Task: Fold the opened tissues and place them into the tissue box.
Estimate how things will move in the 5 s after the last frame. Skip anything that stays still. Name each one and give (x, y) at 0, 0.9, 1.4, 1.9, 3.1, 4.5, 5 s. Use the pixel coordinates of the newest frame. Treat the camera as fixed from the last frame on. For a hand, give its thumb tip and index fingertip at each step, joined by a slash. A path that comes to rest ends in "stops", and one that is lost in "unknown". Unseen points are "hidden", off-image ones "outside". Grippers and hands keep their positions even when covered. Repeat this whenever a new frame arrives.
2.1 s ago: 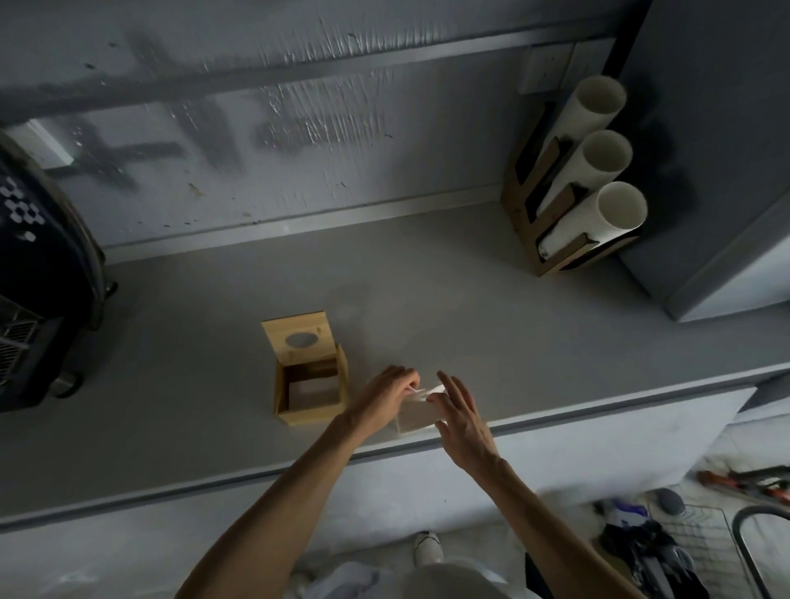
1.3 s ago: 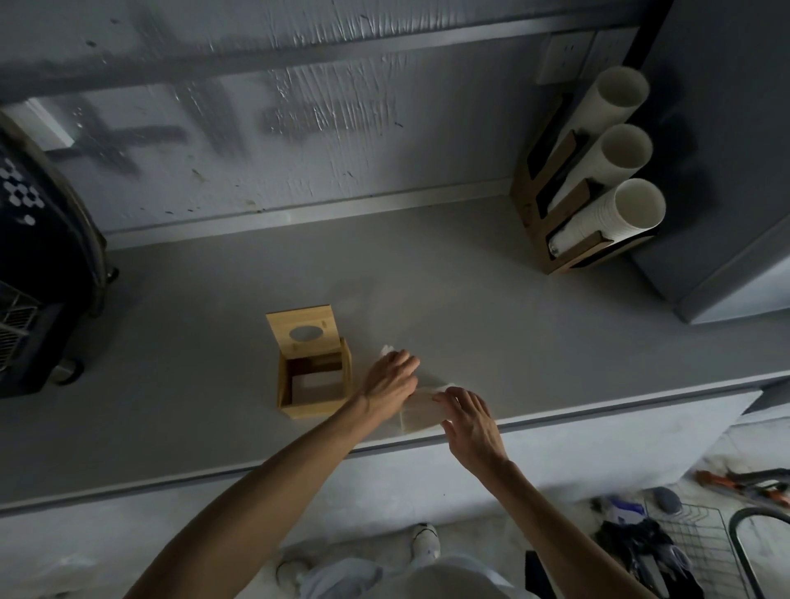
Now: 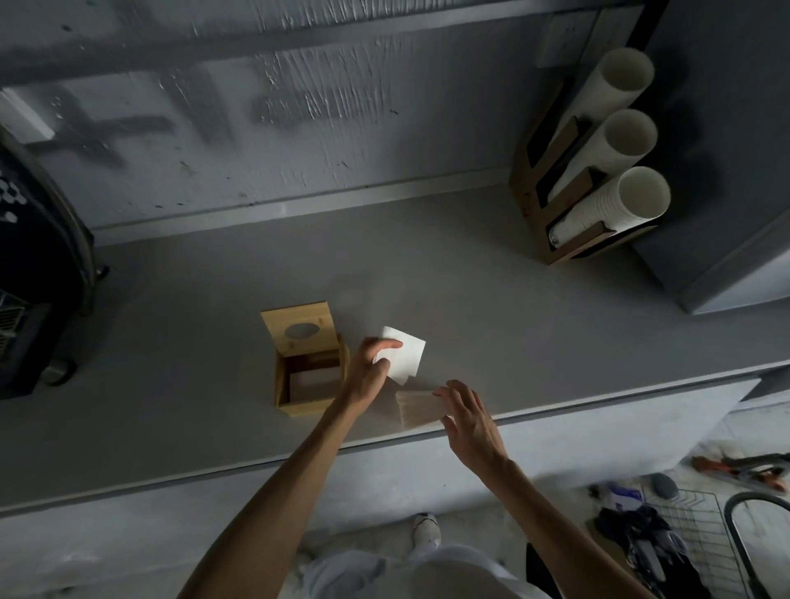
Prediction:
loose white tissue: (401, 353) (424, 365) (424, 374) (426, 381) hidden hidden hidden
left hand: (382, 366)/(400, 350) (404, 367)/(412, 361) (411, 367)/(419, 362) (419, 378)/(418, 375) (407, 397)/(411, 390) (414, 401)/(413, 384) (407, 404)/(403, 381)
right hand: (447, 425)/(438, 397) (446, 419)/(437, 395) (448, 420)/(439, 389) (449, 417)/(435, 387) (443, 416)/(439, 382) (435, 410)/(436, 371) (434, 404)/(438, 378)

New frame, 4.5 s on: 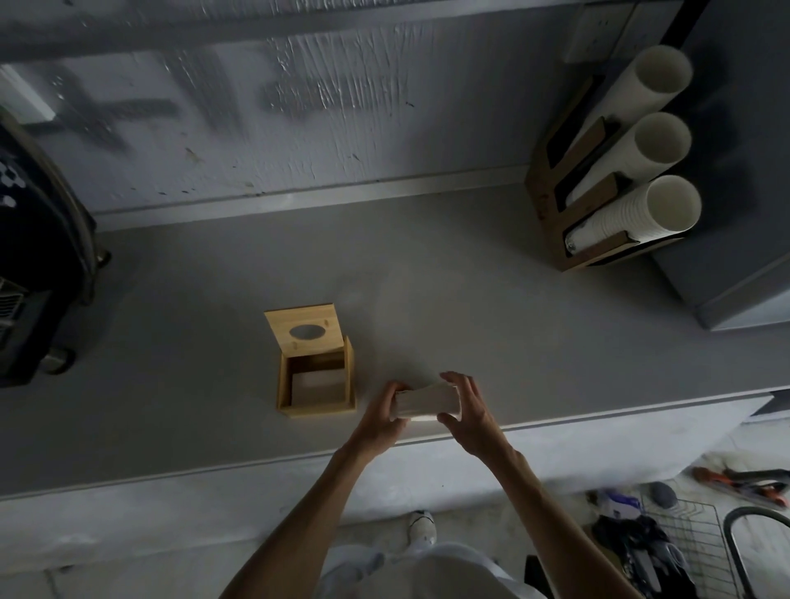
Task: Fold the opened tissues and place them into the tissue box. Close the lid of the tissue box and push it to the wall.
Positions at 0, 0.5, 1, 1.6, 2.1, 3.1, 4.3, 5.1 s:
stack of white tissues: (426, 401) (427, 402) (389, 446) (302, 371) (298, 377) (317, 383) (314, 382) (309, 383)
left hand: (419, 409)/(419, 392) (412, 411)/(409, 387) (376, 436)/(381, 431) (280, 368)/(287, 370) (277, 370)/(273, 370) (292, 385)/(289, 384) (306, 383)/(299, 364) (277, 366)/(295, 368)
right hand: (441, 418)/(443, 378) (439, 412)/(445, 386) (400, 447)/(397, 432) (316, 364)/(335, 350) (323, 366)/(339, 358) (338, 375)/(356, 376) (329, 386)/(325, 368) (327, 377)/(340, 353)

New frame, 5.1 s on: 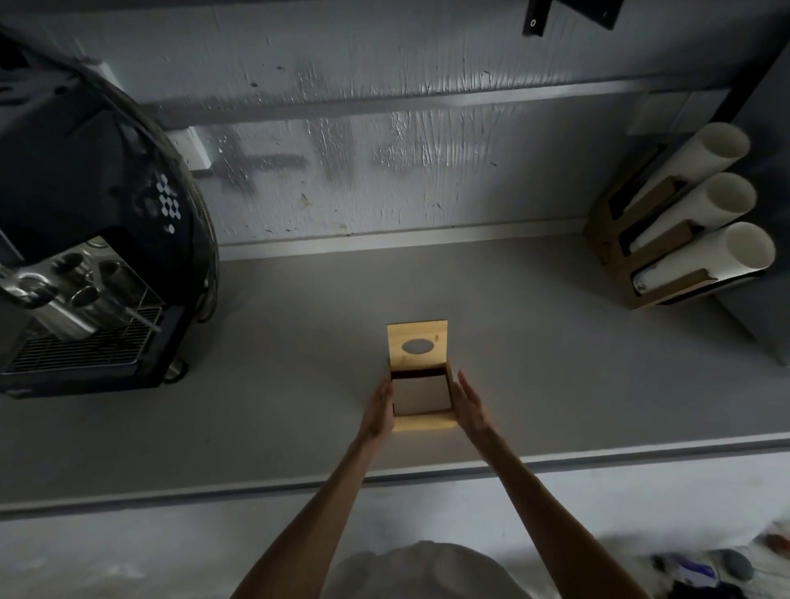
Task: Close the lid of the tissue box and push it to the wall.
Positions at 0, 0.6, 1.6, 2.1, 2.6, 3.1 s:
wooden tissue box with hinged lid: (421, 392) (423, 396) (432, 393) (511, 383) (502, 283) (487, 242)
stack of white tissues: (421, 394) (421, 394) (432, 386) (508, 378) (498, 279) (485, 235)
left hand: (393, 378)/(396, 385) (392, 365)/(396, 366) (408, 407)/(418, 392) (486, 395)/(485, 377) (477, 297)/(469, 285) (468, 247)/(463, 238)
right hand: (445, 388)/(446, 370) (455, 361)/(447, 369) (463, 413)/(444, 396) (538, 397)/(528, 382) (524, 288)/(521, 282) (509, 239)/(504, 244)

